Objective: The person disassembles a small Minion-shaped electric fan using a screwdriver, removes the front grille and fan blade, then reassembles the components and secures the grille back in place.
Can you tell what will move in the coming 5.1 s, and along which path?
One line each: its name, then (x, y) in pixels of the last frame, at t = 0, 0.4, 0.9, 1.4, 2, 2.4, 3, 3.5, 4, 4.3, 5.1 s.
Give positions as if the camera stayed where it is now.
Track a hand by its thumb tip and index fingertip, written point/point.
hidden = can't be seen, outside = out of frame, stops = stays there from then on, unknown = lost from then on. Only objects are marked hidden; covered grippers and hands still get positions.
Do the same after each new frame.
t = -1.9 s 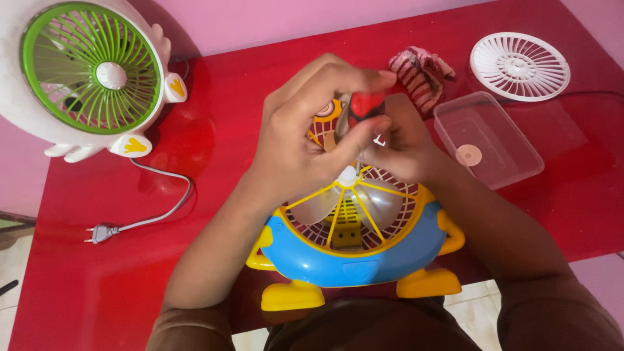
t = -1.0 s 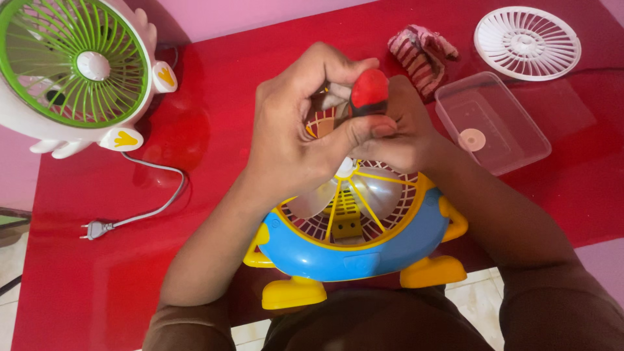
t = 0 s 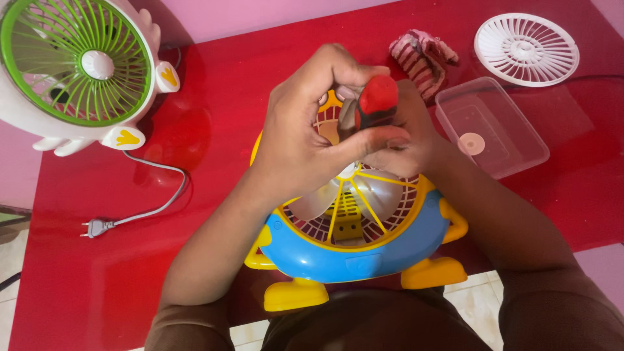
red and black screwdriver: (371, 112) (379, 112) (373, 101) (388, 68) (355, 85) (362, 87) (374, 81) (363, 90) (361, 77) (380, 57) (355, 99)
left hand: (401, 139)/(363, 95) (378, 139)/(385, 88) (395, 126)/(386, 59) (400, 70)/(403, 34) (338, 35)/outside (340, 19)/outside (335, 25)/outside (324, 8)/outside outside (365, 11)/outside outside
right hand: (352, 152)/(358, 139) (360, 150)/(353, 120) (339, 148)/(337, 129) (407, 8)/outside (389, 22)/outside (401, 9)/outside (404, 16)/outside (384, 41)/(347, 6) (372, 34)/outside (373, 12)/outside (335, 68)/(323, 19)

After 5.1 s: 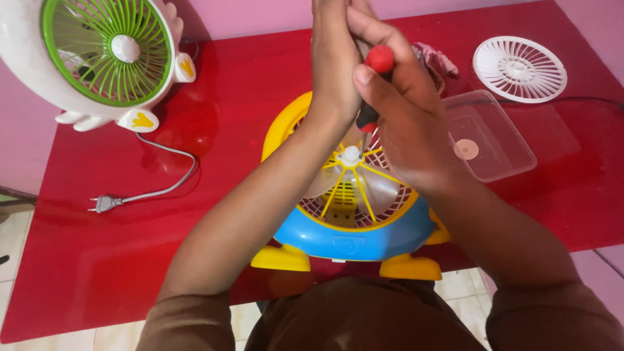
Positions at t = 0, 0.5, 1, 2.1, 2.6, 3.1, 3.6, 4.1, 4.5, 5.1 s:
red and black screwdriver: (370, 105) (372, 92) (355, 104) (331, 131) (338, 98) (344, 66) (340, 119) (339, 110) (522, 49) (447, 146)
left hand: (343, 7)/(353, 0) (344, 111)/(354, 101) (341, 129)/(344, 115) (346, 11)/outside (360, 2)/outside (315, 3)/outside (312, 4)/outside (312, 5)/outside (320, 64)/(296, 8) (284, 141)/(287, 137)
right hand: (359, 73)/(351, 27) (383, 43)/(384, 45) (351, 58)/(351, 61) (374, 48)/(341, 3) outside (339, 2)/outside (326, 29)/outside (321, 43)/(308, 21) outside/(507, 6) (414, 157)/(418, 128)

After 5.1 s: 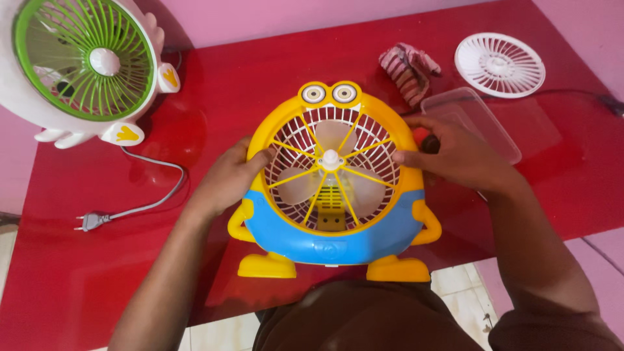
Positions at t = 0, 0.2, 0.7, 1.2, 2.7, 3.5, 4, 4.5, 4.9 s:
yellow and blue Minion fan: (331, 175) (325, 170) (299, 112) (306, 123) (270, 101) (273, 98) stops
red and black screwdriver: (429, 144) (419, 138) (408, 105) (409, 128) (351, 143) stops
left hand: (271, 147)/(274, 144) (258, 147)/(261, 147) (238, 125)/(208, 92) (249, 142)/(214, 108) (261, 155)/(192, 116) (267, 155)/(198, 115) stops
right hand: (399, 157)/(401, 129) (385, 148)/(385, 115) (377, 113)/(389, 46) (414, 88)/(395, 79) (359, 154)/(365, 141) (359, 151)/(360, 138) (357, 150)/(359, 153) stops

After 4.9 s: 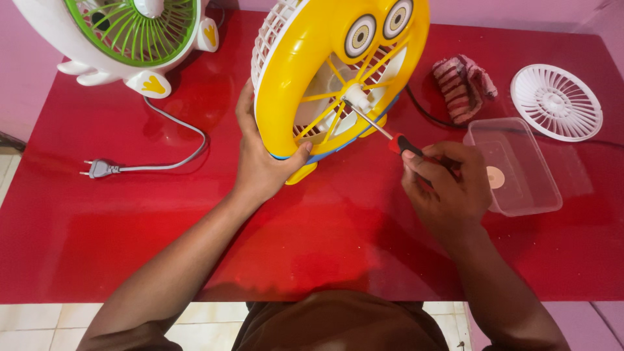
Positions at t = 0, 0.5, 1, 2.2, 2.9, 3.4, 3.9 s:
red and black screwdriver: (401, 144) (402, 147) (397, 146) (393, 148) (398, 144) (418, 141) (396, 149)
left hand: (310, 142)/(249, 82) (309, 144)/(248, 82) (312, 147)/(251, 103) (307, 143)/(257, 88) (309, 144)/(259, 91) (282, 129)/(245, 80) (329, 166)/(337, 122)
right hand: (409, 155)/(413, 159) (410, 156)/(414, 161) (406, 159)/(407, 161) (397, 158)/(404, 159) (398, 156)/(412, 145) (421, 161)/(439, 140) (398, 169)/(412, 154)

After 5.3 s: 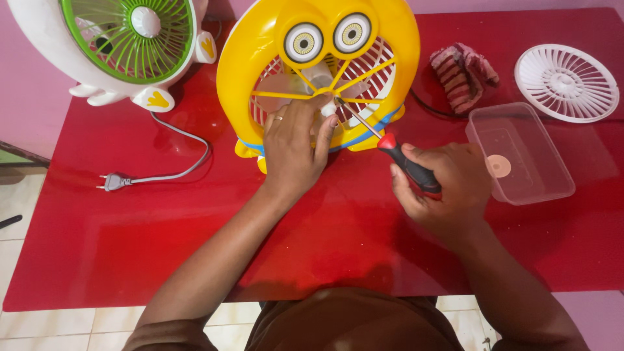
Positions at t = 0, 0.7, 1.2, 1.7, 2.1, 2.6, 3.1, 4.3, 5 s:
red and black screwdriver: (392, 147) (383, 154) (389, 151) (386, 152) (335, 165) (316, 185) (323, 173) (330, 162) (332, 183)
left hand: (335, 119)/(327, 98) (338, 122)/(331, 101) (337, 119)/(331, 100) (335, 119)/(328, 101) (317, 120)/(314, 106) (320, 125)/(316, 111) (320, 120)/(314, 110) (324, 117)/(317, 108) (295, 130)/(290, 95)
right hand: (398, 165)/(409, 153) (387, 168)/(394, 165) (390, 168)/(404, 157) (393, 172)/(394, 166) (322, 248)/(340, 238) (313, 251)/(332, 228) (311, 242)/(328, 219) (320, 236)/(326, 217) (341, 273)/(341, 248)

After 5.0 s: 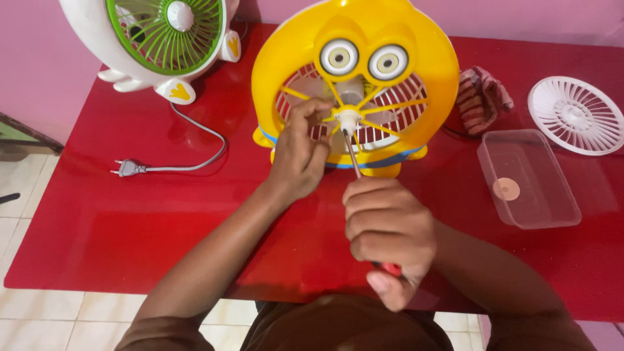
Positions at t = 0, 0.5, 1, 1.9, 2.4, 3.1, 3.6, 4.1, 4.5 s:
red and black screwdriver: (365, 190) (353, 182) (350, 181) (340, 177) (337, 178) (341, 173) (334, 182) (348, 241) (369, 239)
left hand: (321, 137)/(322, 103) (343, 148)/(331, 112) (347, 147)/(334, 112) (357, 141)/(333, 108) (362, 145)/(337, 114) (360, 140)/(338, 109) (363, 145)/(337, 113) (358, 145)/(351, 121) (359, 146)/(346, 116)
right hand: (370, 277)/(368, 253) (350, 259)/(358, 237) (350, 259)/(358, 237) (329, 252)/(347, 231) (310, 253)/(320, 241) (336, 258)/(346, 244) (317, 272)/(311, 251) (355, 190)/(356, 193) (372, 227)/(384, 198)

